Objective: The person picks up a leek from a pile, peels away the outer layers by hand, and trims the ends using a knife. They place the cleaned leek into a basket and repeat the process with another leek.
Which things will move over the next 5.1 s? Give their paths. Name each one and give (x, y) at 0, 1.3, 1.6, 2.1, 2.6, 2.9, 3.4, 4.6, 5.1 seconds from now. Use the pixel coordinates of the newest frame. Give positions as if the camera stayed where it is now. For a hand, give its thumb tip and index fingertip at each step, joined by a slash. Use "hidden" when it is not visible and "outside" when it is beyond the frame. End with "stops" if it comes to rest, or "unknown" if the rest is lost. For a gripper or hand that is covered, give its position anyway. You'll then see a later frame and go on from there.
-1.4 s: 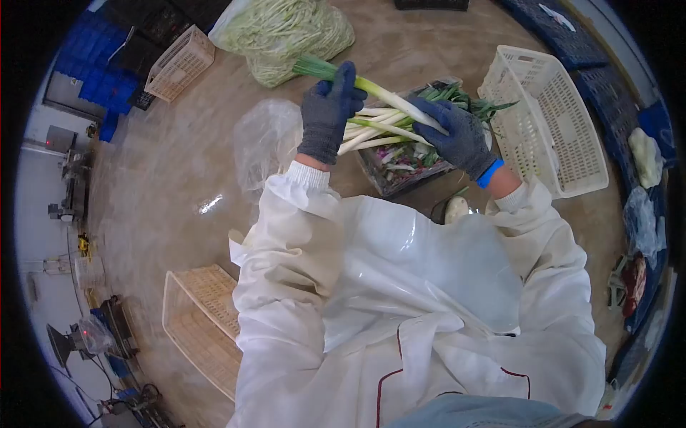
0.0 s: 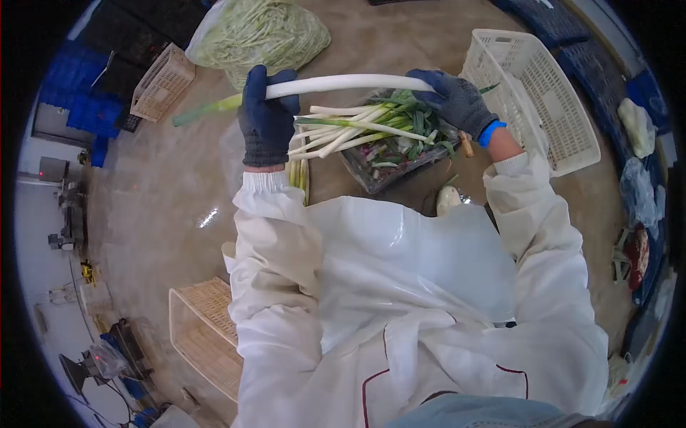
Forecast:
long white leek: (327, 82) (287, 92) (273, 98) (269, 118) (281, 125) (264, 121) (152, 251) hidden (212, 242)
curved knife with wooden handle: (464, 137) hidden (429, 87) (416, 67) (375, 81) (390, 132) (446, 105) (442, 116) (442, 116)
slender leek with light green top: hidden hidden hidden hidden hidden hidden (384, 128) (368, 125) (371, 125)
left hand: (273, 87)/(266, 70) (269, 81)/(302, 81) (249, 90)/(276, 80) (326, 85)/(327, 72) (329, 89)/(335, 77) (305, 85)/(302, 74) (180, 232)/(179, 219) (197, 294)/(190, 294) (214, 268)/(211, 268)
right hand: (421, 97)/(414, 76) (448, 127)/(458, 124) (424, 93)/(418, 88) (403, 88)/(397, 83) (382, 114)/(390, 98) (385, 159)/(392, 151) (434, 132)/(448, 114) (394, 167)/(392, 158) (396, 157)/(398, 150)

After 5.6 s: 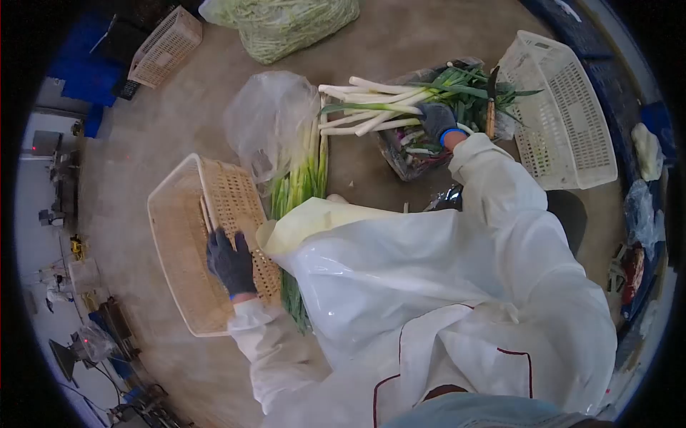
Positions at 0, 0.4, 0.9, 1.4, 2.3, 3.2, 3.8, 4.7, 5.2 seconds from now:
slender leek with light green top: (391, 108) (460, 29) (469, 56) (484, 108) (492, 68) (457, 92) (457, 98) (449, 106) (450, 102)
left hand: (238, 235)/(220, 229) (422, 39)/(408, 31) (402, 20)/outside (430, 106)/(436, 102) (480, 82)/(486, 71) (446, 79)/(468, 60) (424, 55)/(421, 48) (439, 66)/(449, 72) (430, 59)/(446, 69)
right hand: (418, 116)/(416, 101) (502, 74)/(483, 61) (522, 110)/(511, 97) (521, 126)/(517, 105) (528, 107)/(513, 102) (485, 118)/(472, 118) (515, 118)/(491, 153) (487, 125)/(472, 143) (488, 118)/(473, 137)

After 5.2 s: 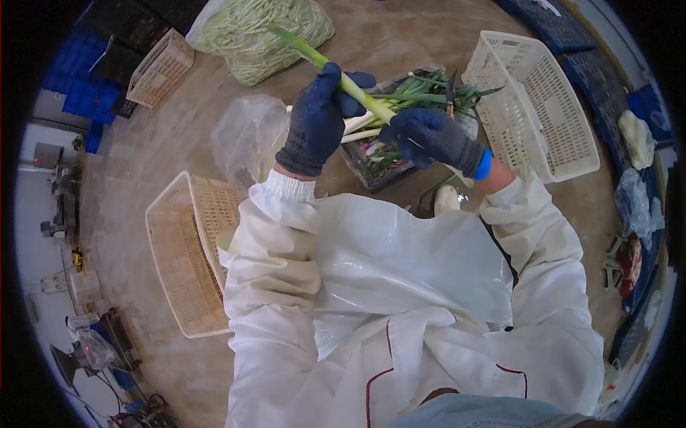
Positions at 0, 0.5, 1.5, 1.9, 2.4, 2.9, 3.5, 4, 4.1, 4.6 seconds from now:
slender leek with light green top: (381, 111) (387, 109) (385, 103) (388, 104) (401, 103) (394, 105) (392, 107) (405, 109) (405, 100) (386, 99)
left hand: (338, 79)/(359, 84) (345, 76)/(366, 81) (351, 82)/(368, 79) (359, 89)/(374, 88) (333, 88)/(340, 78) (378, 94)/(386, 91) (374, 101)/(381, 96) (356, 97)/(357, 77) (357, 94)/(360, 75) (333, 83)/(343, 67)
right hand: (398, 120)/(390, 140) (402, 116)/(392, 139) (402, 116)/(388, 116) (399, 117)/(401, 111) (415, 116)/(399, 133) (401, 110)/(389, 120) (401, 112)/(386, 133) (416, 100)/(399, 143) (416, 93)/(398, 136) (407, 111)/(397, 130)

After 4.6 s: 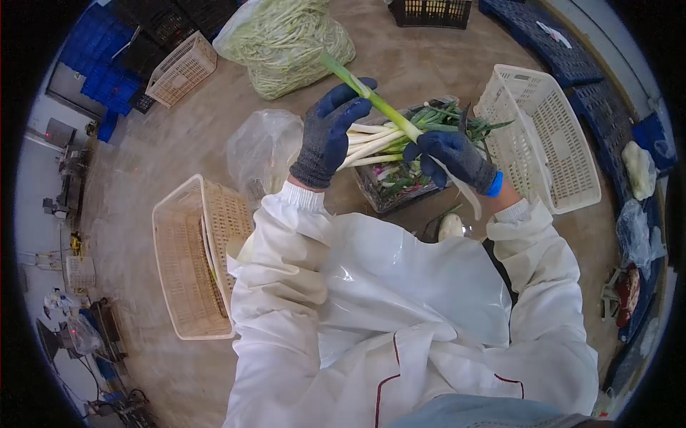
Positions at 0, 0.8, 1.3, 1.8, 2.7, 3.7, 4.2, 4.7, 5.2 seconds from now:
slender leek with light green top: (407, 127) (464, 110) (458, 105) (452, 100) (484, 95) (393, 136) hidden hidden hidden
thick leek with trimmed green top: hidden hidden hidden hidden hidden hidden (372, 139) (389, 127) (382, 114)
left hand: (362, 108)/(372, 94) (392, 134)/(404, 119) (418, 155)/(423, 148) (400, 128)/(387, 126) (389, 125)/(391, 108) (331, 102)/(333, 100) (301, 98)/(304, 96) (331, 76)/(370, 88) (355, 86)/(372, 80)
right hand: (425, 140)/(414, 157) (480, 91)/(455, 80) (482, 86)/(462, 78) (477, 91)/(469, 88) (524, 90)/(512, 79) (427, 141)/(426, 137) (375, 147)/(370, 141) (410, 169)/(390, 157) (408, 153)/(410, 118)

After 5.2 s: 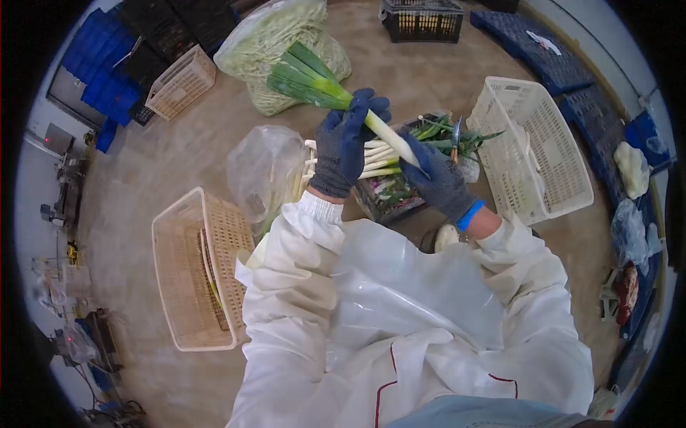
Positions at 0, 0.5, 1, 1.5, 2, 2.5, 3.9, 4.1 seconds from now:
thick leek with trimmed green top: (381, 128) (380, 132) (380, 153) (374, 146) (393, 134) (387, 145) (390, 140) (395, 137)
left hand: (356, 102)/(372, 96) (330, 105)/(350, 97) (348, 125)/(351, 110) (347, 129)/(346, 120) (351, 136)/(348, 141) (331, 103)/(363, 101) (366, 121)/(368, 100) (363, 114)/(369, 98)
right hand: (405, 164)/(406, 132) (408, 160)/(407, 129) (397, 180)/(385, 178) (411, 165)/(421, 200) (427, 161)/(416, 201) (414, 159)/(408, 191) (410, 162)/(403, 167) (414, 157)/(405, 160)

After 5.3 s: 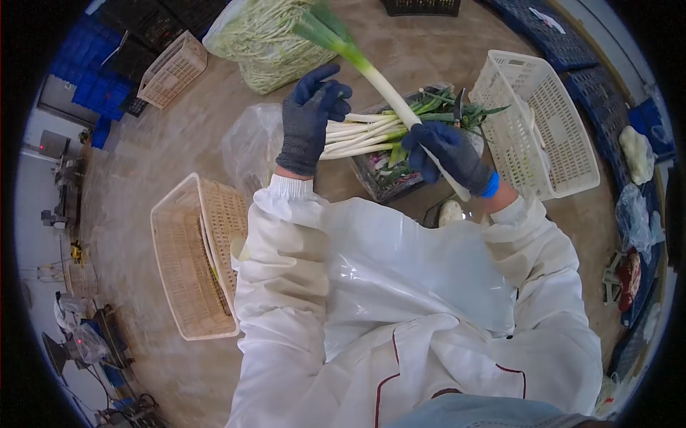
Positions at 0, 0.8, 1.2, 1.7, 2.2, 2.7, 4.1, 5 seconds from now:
thick leek with trimmed green top: (399, 105) (389, 116) (387, 134) (416, 110) (396, 107) (392, 103) (395, 102) (445, 111)
left hand: (333, 82)/(342, 77) (323, 94)/(332, 83) (299, 85)/(301, 81) (339, 107)/(340, 97) (387, 94)/(408, 108) (384, 91)/(406, 96) (374, 109)/(385, 108) (393, 113)/(383, 113)
right hand: (417, 132)/(410, 147) (419, 137)/(428, 119) (426, 144)/(418, 175) (437, 128)/(421, 153) (417, 144)/(416, 117) (424, 135)/(427, 111) (428, 133)/(392, 147) (454, 99)/(441, 89)

